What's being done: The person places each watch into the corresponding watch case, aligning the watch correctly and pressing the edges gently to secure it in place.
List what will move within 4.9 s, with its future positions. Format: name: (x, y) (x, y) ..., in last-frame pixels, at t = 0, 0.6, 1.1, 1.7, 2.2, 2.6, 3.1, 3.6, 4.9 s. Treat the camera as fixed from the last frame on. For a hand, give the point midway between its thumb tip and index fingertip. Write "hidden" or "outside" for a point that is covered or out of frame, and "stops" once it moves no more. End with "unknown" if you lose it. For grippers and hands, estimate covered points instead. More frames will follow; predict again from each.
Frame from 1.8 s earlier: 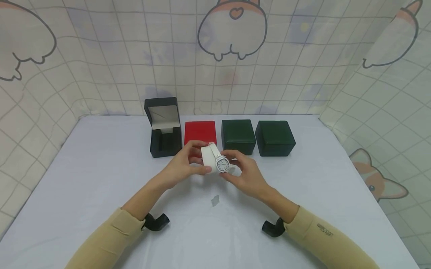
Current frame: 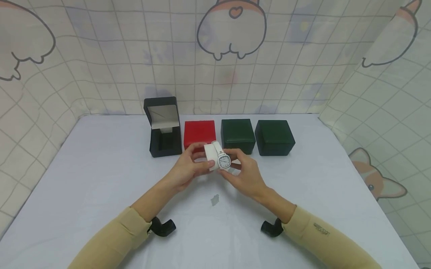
white wristwatch on a white cushion: (220, 158) (222, 163) stops
left hand: (210, 152) (214, 157) stops

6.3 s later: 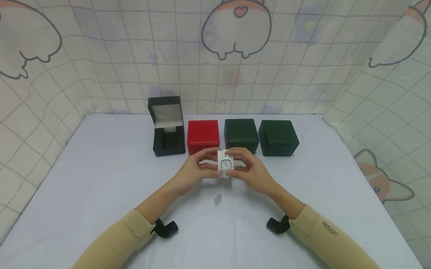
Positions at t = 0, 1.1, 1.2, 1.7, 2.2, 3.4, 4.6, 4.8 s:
white wristwatch on a white cushion: (226, 164) (224, 162) (224, 162) (222, 163) (216, 164) (186, 153) (166, 137) (167, 135)
left hand: (219, 159) (218, 160) (218, 160) (218, 161) (213, 163) (184, 153) (165, 136) (165, 135)

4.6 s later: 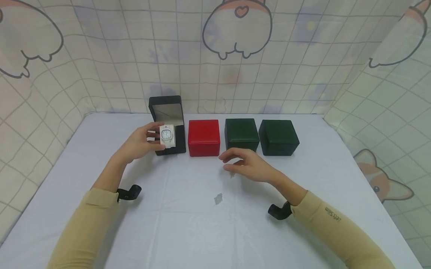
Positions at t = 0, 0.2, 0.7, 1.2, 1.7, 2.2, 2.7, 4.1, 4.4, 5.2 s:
left hand: (166, 136) (166, 135) (167, 135) (168, 136) (168, 137) (164, 137) (162, 134) (159, 101) (162, 103) (162, 106)
right hand: (222, 163) (221, 162) (217, 160) (211, 156) (204, 142) (203, 135) (203, 128) (183, 107) (180, 104) (176, 106)

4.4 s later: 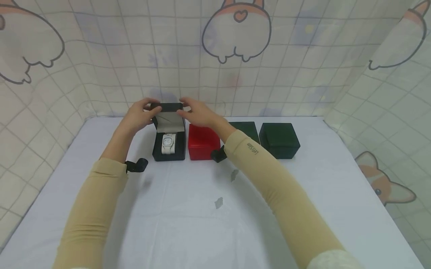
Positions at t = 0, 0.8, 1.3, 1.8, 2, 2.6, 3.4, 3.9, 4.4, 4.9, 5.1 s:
left hand: (162, 106) (162, 110) (163, 112) (163, 116) (164, 117) (164, 120) (163, 124) (162, 126) (162, 128) (162, 130) (161, 131)
right hand: (180, 107) (176, 109) (175, 113) (175, 116) (175, 118) (174, 118) (173, 123) (173, 126) (173, 128) (172, 131) (171, 132)

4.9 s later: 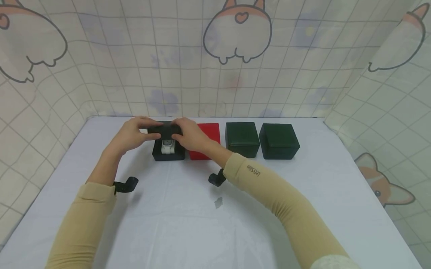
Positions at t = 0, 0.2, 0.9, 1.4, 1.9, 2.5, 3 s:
left hand: (163, 130) (162, 131) (162, 137) (162, 140) (162, 143) (163, 146) unknown
right hand: (173, 131) (172, 132) (170, 138) (171, 143) (171, 146) (170, 152) unknown

